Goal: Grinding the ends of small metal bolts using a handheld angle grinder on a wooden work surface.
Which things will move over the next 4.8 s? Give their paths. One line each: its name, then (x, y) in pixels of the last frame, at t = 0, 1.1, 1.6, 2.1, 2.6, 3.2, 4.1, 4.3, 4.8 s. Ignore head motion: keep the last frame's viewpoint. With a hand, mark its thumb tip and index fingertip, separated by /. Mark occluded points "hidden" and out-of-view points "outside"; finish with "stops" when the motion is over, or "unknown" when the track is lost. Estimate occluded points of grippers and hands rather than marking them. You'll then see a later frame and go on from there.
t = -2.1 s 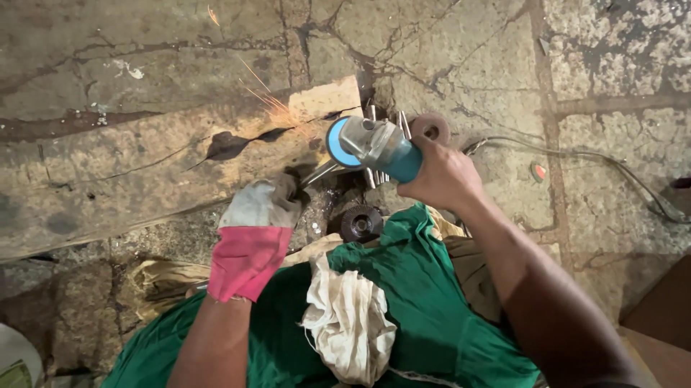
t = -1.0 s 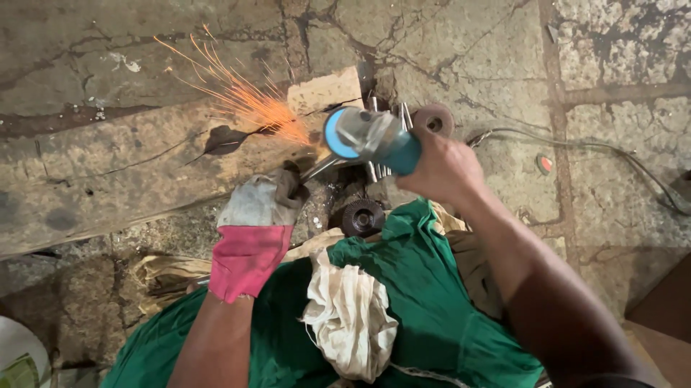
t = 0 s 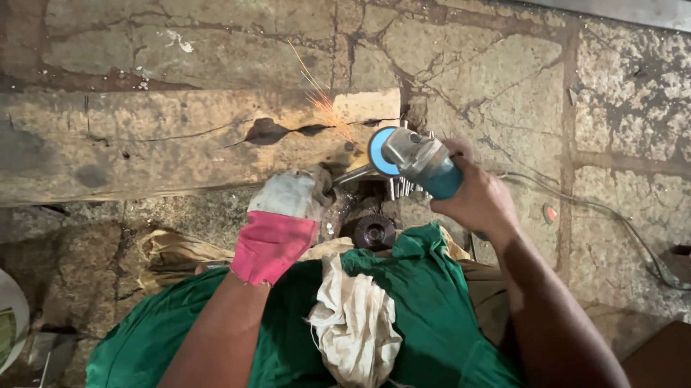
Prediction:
teal angle grinder with blue disc: (428, 163) (402, 173) (445, 159) (436, 163) (417, 173) (425, 175) (451, 159) (447, 158) (437, 160)
small steel bolt: (353, 175) (341, 182) (360, 172) (353, 171) (351, 179) (354, 180) (359, 173) stops
left hand: (326, 199)/(323, 192) (319, 201)/(322, 194) (327, 198)/(326, 190) (282, 171)/(318, 169) (321, 204)/(323, 176) (324, 205)/(324, 186) (323, 195)/(319, 193) (305, 176)/(313, 179) (329, 201)/(331, 189)
right hand: (434, 207)/(454, 160) (418, 215)/(432, 166) (451, 203)/(472, 158) (444, 207)/(464, 159) (431, 216)/(447, 165) (434, 218)/(451, 169) (455, 203)/(476, 160) (452, 203)/(473, 157) (444, 205)/(467, 155)

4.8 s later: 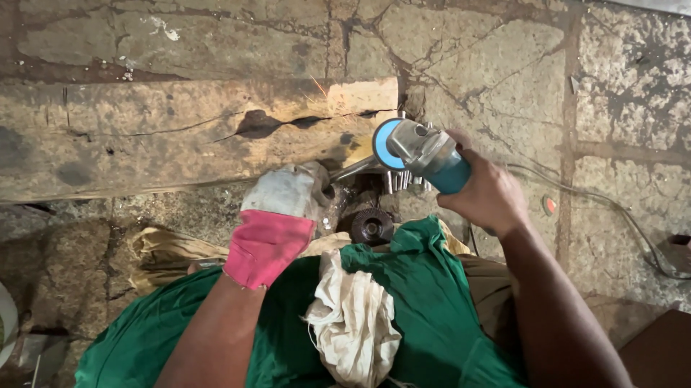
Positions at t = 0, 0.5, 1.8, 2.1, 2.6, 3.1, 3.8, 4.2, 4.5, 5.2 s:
teal angle grinder with blue disc: (434, 156) (406, 165) (461, 152) (458, 150) (443, 151) (428, 154) (403, 158) (411, 154) (432, 148) (428, 153)
small steel bolt: (352, 169) (343, 177) (353, 162) (350, 165) (352, 167) (348, 168) (339, 173) (345, 172) (352, 166) (344, 162)
left hand: (322, 199)/(324, 187) (322, 194)/(321, 178) (310, 177)/(314, 171) (307, 182)/(314, 176) (315, 186)/(314, 189) (321, 190)/(320, 181) (316, 193)/(316, 189) (320, 196)/(321, 194) (321, 196)/(314, 186) (313, 190)/(312, 181)
right hand: (441, 203)/(465, 151) (419, 210)/(436, 159) (459, 198)/(486, 158) (456, 200)/(484, 157) (444, 197)/(469, 153) (430, 200)/(454, 151) (409, 206)/(431, 159) (407, 200)/(439, 154) (433, 192)/(459, 148) (429, 198)/(455, 153)

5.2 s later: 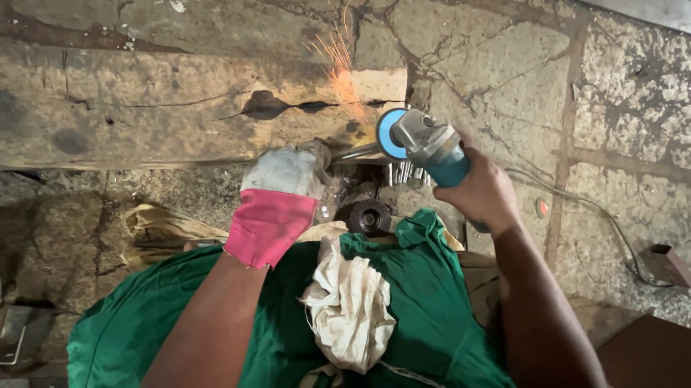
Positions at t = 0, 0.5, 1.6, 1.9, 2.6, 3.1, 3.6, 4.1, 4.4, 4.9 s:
teal angle grinder with blue disc: (437, 149) (408, 150) (422, 153) (401, 161) (442, 150) (421, 155) (435, 150) (441, 149) (429, 153) (420, 157)
small steel bolt: (356, 152) (339, 156) (348, 155) (334, 160) (354, 153) (349, 156) (358, 154) (356, 153) (355, 156) (349, 157)
left hand: (324, 178)/(323, 169) (313, 175)/(314, 161) (318, 179)/(314, 167) (306, 178)/(303, 162) (320, 176)/(318, 161) (319, 189)/(314, 163) (318, 187)/(311, 160) (322, 176)/(311, 161) (317, 185)/(313, 158) (319, 185)/(314, 157)
right hand: (435, 194)/(463, 151) (413, 195)/(438, 149) (428, 198)/(449, 154) (412, 203)/(430, 158) (443, 196)/(469, 153) (426, 201)/(448, 156) (433, 195)/(457, 158) (439, 195)/(464, 154) (430, 199)/(454, 156) (422, 203)/(445, 157)

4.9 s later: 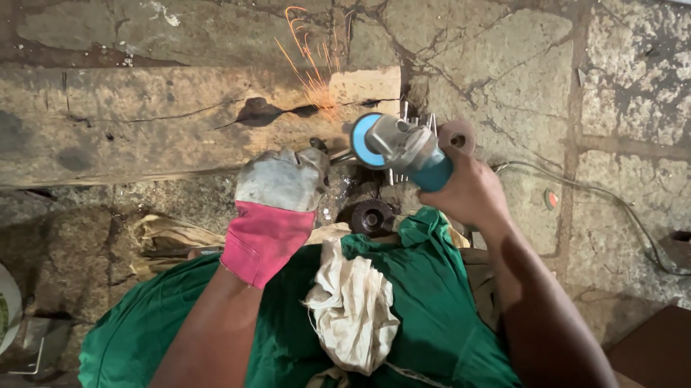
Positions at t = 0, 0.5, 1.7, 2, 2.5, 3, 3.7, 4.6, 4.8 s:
teal angle grinder with blue disc: (417, 152) (405, 152) (423, 153) (414, 151) (444, 150) (429, 159) (417, 166) (414, 132) (413, 133)
left hand: (314, 185)/(307, 158) (309, 187)/(304, 165) (313, 185)/(312, 155) (312, 183)/(306, 156) (308, 183)/(303, 166) (308, 183)/(305, 168) (292, 184)/(297, 181) (289, 164)/(290, 153) (293, 166)/(292, 156)
right hand: (420, 198)/(443, 151) (416, 199)/(434, 154) (425, 200)/(447, 153) (421, 197)/(440, 151) (444, 193)/(472, 149) (434, 202)/(453, 160) (428, 208)/(443, 155) (415, 178)/(443, 124) (415, 178)/(443, 124)

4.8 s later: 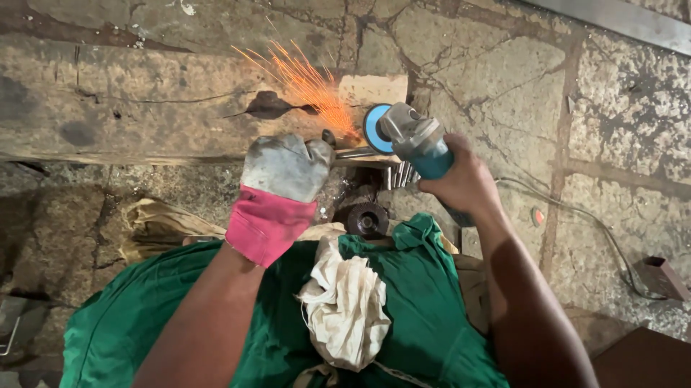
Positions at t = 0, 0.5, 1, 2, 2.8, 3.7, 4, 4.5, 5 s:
teal angle grinder with blue disc: (422, 143) (422, 146) (425, 147) (428, 172) (430, 142) (436, 160) (432, 166) (444, 164) (426, 141)
left hand: (310, 166)/(310, 156) (312, 161)/(308, 156) (304, 162)/(305, 150) (306, 178)/(310, 179) (314, 170)/(318, 155) (312, 174)/(314, 179) (316, 161)/(321, 172) (316, 168)/(313, 157) (317, 177)/(319, 156)
right hand: (422, 187)/(450, 138) (421, 188)/(450, 138) (422, 190)/(450, 142) (435, 214)/(454, 160) (427, 187)/(456, 137) (437, 202)/(455, 158) (438, 206)/(457, 155) (447, 208)/(470, 163) (426, 186)/(454, 136)

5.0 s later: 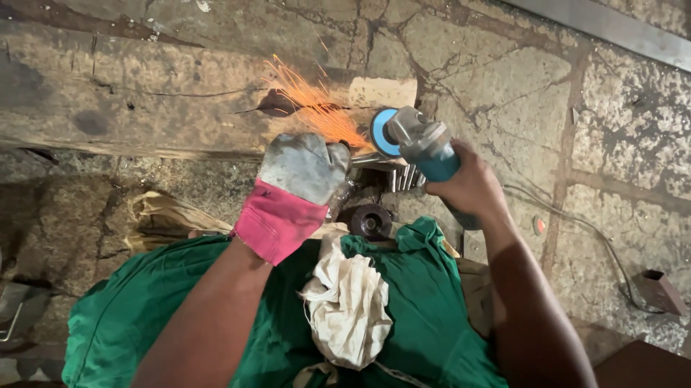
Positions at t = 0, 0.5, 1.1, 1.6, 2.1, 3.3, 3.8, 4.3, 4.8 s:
teal angle grinder with blue disc: (429, 145) (435, 163) (443, 165) (433, 157) (420, 144) (420, 152) (426, 154) (431, 163) (433, 168)
small steel bolt: (367, 158) (356, 155) (358, 151) (359, 156) (364, 156) (354, 155) (349, 152) (355, 148) (355, 146)
left hand: (323, 176)/(326, 156) (326, 169)/(323, 176) (310, 174)/(312, 174) (323, 164)/(326, 147) (322, 170)/(322, 156) (322, 178)/(319, 161) (321, 174)/(321, 175) (292, 188)/(291, 188) (314, 173)/(311, 183)
right hand: (428, 189)/(456, 141) (435, 203)/(456, 162) (446, 208)/(467, 165) (431, 199)/(458, 153) (417, 188)/(448, 142) (419, 193)/(444, 150) (424, 195)/(447, 149) (430, 202)/(451, 150) (440, 207)/(456, 157)

